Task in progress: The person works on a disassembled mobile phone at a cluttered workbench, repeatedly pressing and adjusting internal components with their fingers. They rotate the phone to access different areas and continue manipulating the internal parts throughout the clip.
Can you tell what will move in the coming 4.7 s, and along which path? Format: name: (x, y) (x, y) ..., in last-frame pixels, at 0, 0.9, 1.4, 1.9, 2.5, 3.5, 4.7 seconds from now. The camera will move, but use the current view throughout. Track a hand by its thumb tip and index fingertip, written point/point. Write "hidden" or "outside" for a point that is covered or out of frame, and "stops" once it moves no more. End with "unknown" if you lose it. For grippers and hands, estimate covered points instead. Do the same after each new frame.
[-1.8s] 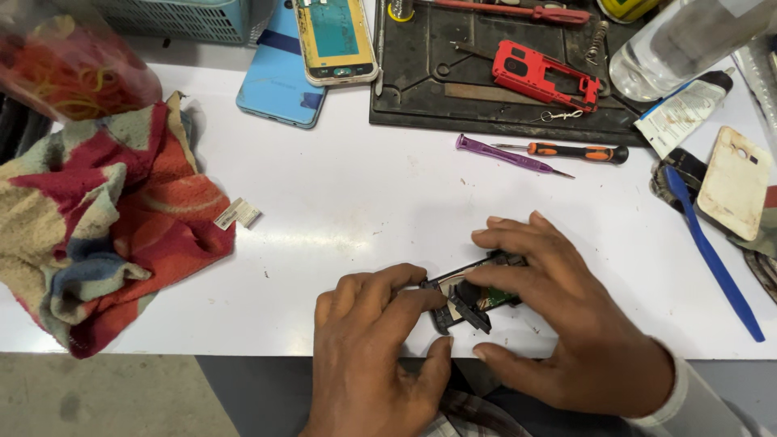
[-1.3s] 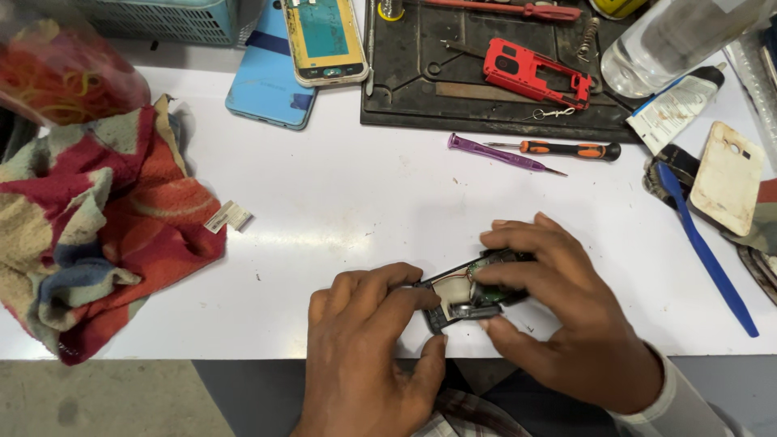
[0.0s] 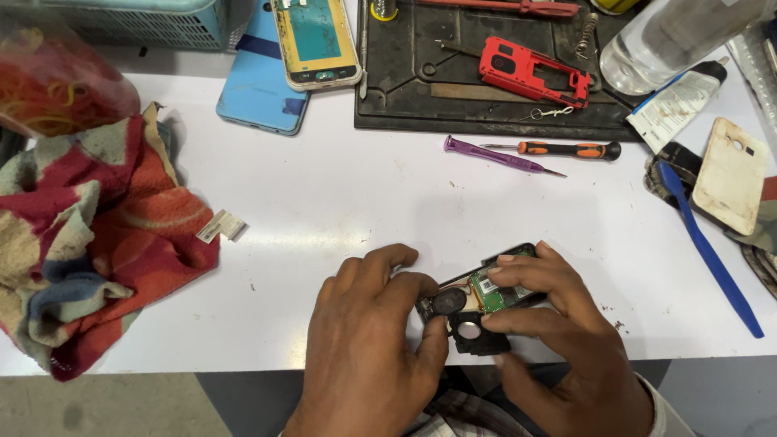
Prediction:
disassembled black mobile phone: (483, 289) (485, 293) (490, 286) (490, 285) (480, 295) (481, 310) (482, 294)
black plastic speaker housing: (477, 334) (466, 335) (460, 315) (458, 312) (453, 309) (471, 334) (458, 306)
small round speaker: (448, 300) (456, 290) (489, 281) (504, 271) hidden hidden hidden
left hand: (439, 329)/(429, 294) (449, 313)/(429, 289) (443, 311)/(433, 294) (438, 292)/(432, 280) (464, 330)/(426, 275) (469, 371)/(452, 339) (463, 344)/(433, 290)
right hand: (507, 358)/(487, 330) (467, 328)/(460, 289) (497, 302)/(494, 279) (505, 280)/(505, 232) (469, 296)/(466, 281) (465, 302)/(462, 288) (487, 332)/(476, 311)

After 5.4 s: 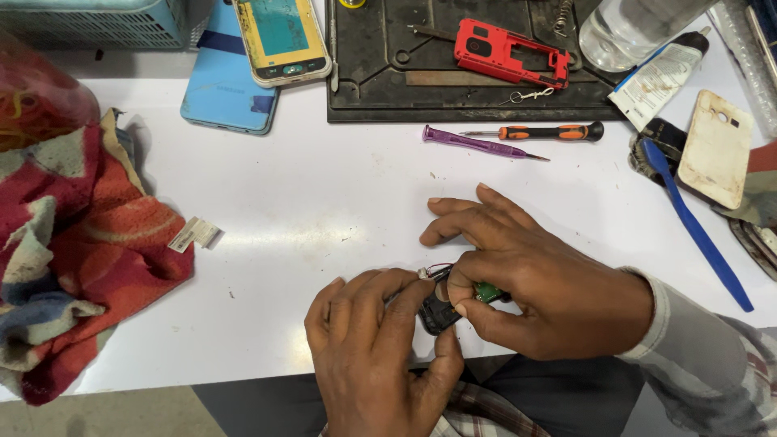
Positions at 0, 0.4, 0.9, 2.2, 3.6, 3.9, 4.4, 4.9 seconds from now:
disassembled black mobile phone: (474, 294) (473, 292) (466, 282) (468, 279) (458, 299) (458, 304) (460, 302) (466, 295)
black plastic speaker housing: (443, 302) (443, 302) (445, 298) (457, 314) (467, 322) stops
left hand: (446, 333)/(423, 288) (446, 333)/(423, 288) (450, 331)/(424, 281) (438, 338)/(431, 312) (447, 350)/(446, 331) (445, 349)/(444, 330) (447, 351)/(445, 334) (449, 352)/(449, 335)
right hand: (468, 316)/(472, 312) (470, 317)/(475, 312) (461, 328)/(453, 315) (491, 327)/(462, 316) (446, 293)/(443, 279) (451, 300)/(449, 292) stops

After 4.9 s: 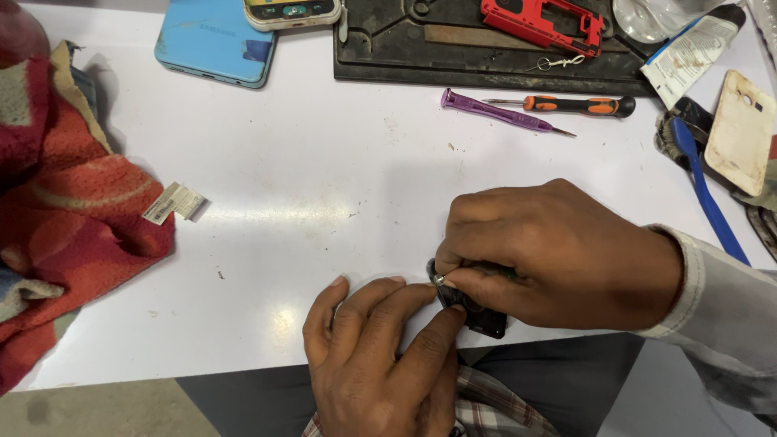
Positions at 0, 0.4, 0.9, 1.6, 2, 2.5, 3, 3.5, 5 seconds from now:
disassembled black mobile phone: (476, 277) (475, 277) (487, 277) (497, 267) (495, 268) (497, 266) (497, 268) (495, 271) (489, 283)
left hand: (455, 336)/(455, 319) (451, 339)/(456, 317) (455, 339)/(467, 317) (464, 332)/(475, 314) (465, 335)/(474, 315) (467, 336)/(474, 314) (465, 336)/(473, 316) (453, 334)/(455, 301) (469, 321)/(428, 253)
right hand: (458, 283)/(457, 275) (449, 283)/(450, 274) (464, 286)/(469, 274) (478, 287)/(479, 273) (478, 287)/(481, 277) (476, 283)/(481, 275) (472, 281)/(482, 273) (466, 284)/(473, 272) (474, 277)/(493, 288)

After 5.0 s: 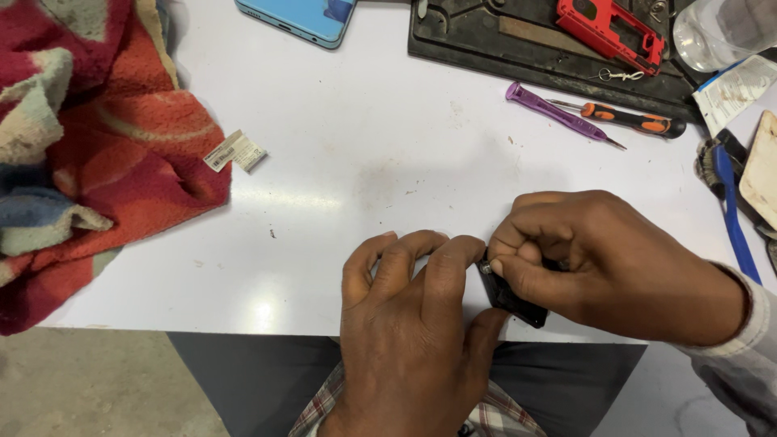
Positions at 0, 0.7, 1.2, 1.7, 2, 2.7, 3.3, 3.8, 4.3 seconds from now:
black plastic speaker housing: (515, 297) (509, 289) (509, 288) (508, 287) (511, 282) (516, 287) (508, 274) stops
left hand: (500, 317)/(473, 243) (494, 314)/(469, 247) (495, 314)/(469, 247) (479, 323)/(485, 267) (478, 316)/(486, 266) (473, 313)/(481, 265) (460, 316)/(469, 267) (472, 313)/(474, 240) (475, 311)/(481, 234)
right hand: (505, 275)/(522, 288) (506, 266)/(503, 259) (492, 262)/(506, 253) (487, 257)/(504, 241) (519, 249)/(506, 227) (532, 326)/(516, 262) (516, 312)/(502, 253) (517, 318)/(491, 257) (523, 320)/(493, 254)

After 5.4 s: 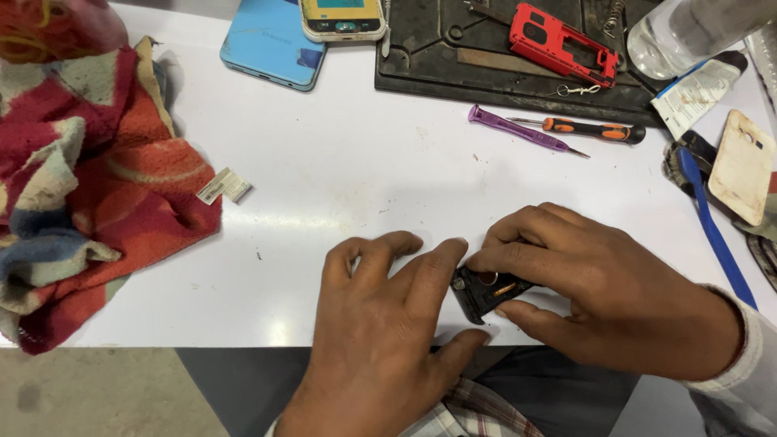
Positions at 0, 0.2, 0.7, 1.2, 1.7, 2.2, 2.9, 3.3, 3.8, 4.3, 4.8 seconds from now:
disassembled black mobile phone: (503, 283) (501, 284) (501, 283) (500, 282) (512, 270) (504, 273) (500, 270) (493, 274) (498, 271) (507, 266) (516, 254)
black plastic speaker housing: (490, 285) (491, 286) (490, 289) (488, 285) (480, 286) (472, 288) (469, 284) (479, 282) (483, 279) (488, 276) (502, 264)
left hand: (477, 337)/(457, 242) (476, 336)/(455, 245) (479, 334)/(456, 245) (476, 336)/(453, 242) (470, 343)/(442, 247) (472, 336)/(441, 272) (463, 335)/(433, 239) (461, 334)/(432, 230) (474, 329)/(445, 222) (480, 329)/(453, 211) (477, 306)/(457, 199)
right hand: (509, 319)/(473, 261) (513, 322)/(475, 265) (507, 322)/(474, 270) (509, 326)/(472, 256) (588, 291)/(591, 237) (551, 289)/(554, 250) (551, 293)/(555, 249) (494, 321)/(472, 252) (500, 316)/(468, 251) (507, 310)/(474, 251) (508, 293)/(491, 231)

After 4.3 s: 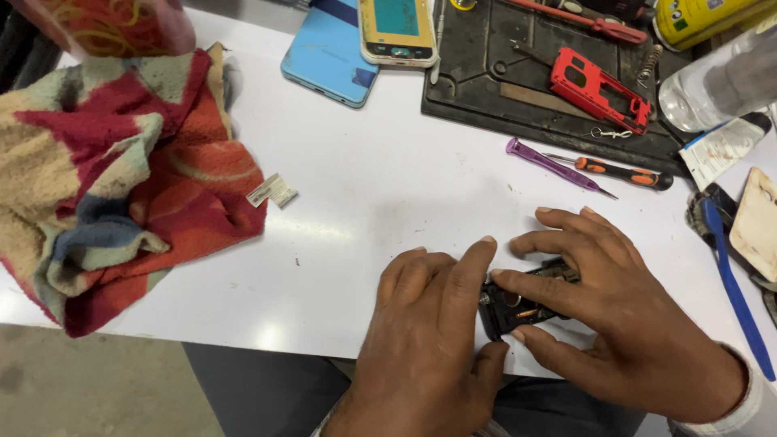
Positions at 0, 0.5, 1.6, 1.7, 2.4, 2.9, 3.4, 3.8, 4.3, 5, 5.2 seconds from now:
disassembled black mobile phone: (532, 299) (543, 287) (573, 275) (572, 276) (544, 286) (533, 289) (527, 288) (526, 289) (522, 290) stops
black plastic speaker housing: (512, 306) (526, 296) hidden hidden (525, 294) (520, 292) (515, 292) (514, 292) (509, 294) stops
left hand: (499, 358)/(487, 239) (499, 335)/(493, 228) (549, 302)/(506, 220) (554, 303)/(510, 215) (501, 327)/(486, 217) (490, 330)/(473, 216) (487, 329)/(471, 222) (484, 331)/(468, 227) (477, 335)/(468, 233) (472, 336)/(461, 240) (472, 337)/(460, 245)
right hand: (526, 342)/(500, 279) (527, 324)/(517, 262) (568, 310)/(568, 257) (559, 315)/(560, 258) (538, 321)/(521, 260) (523, 323)/(516, 258) (521, 323)/(515, 258) (520, 325)/(513, 262) (514, 327)/(503, 264) stops

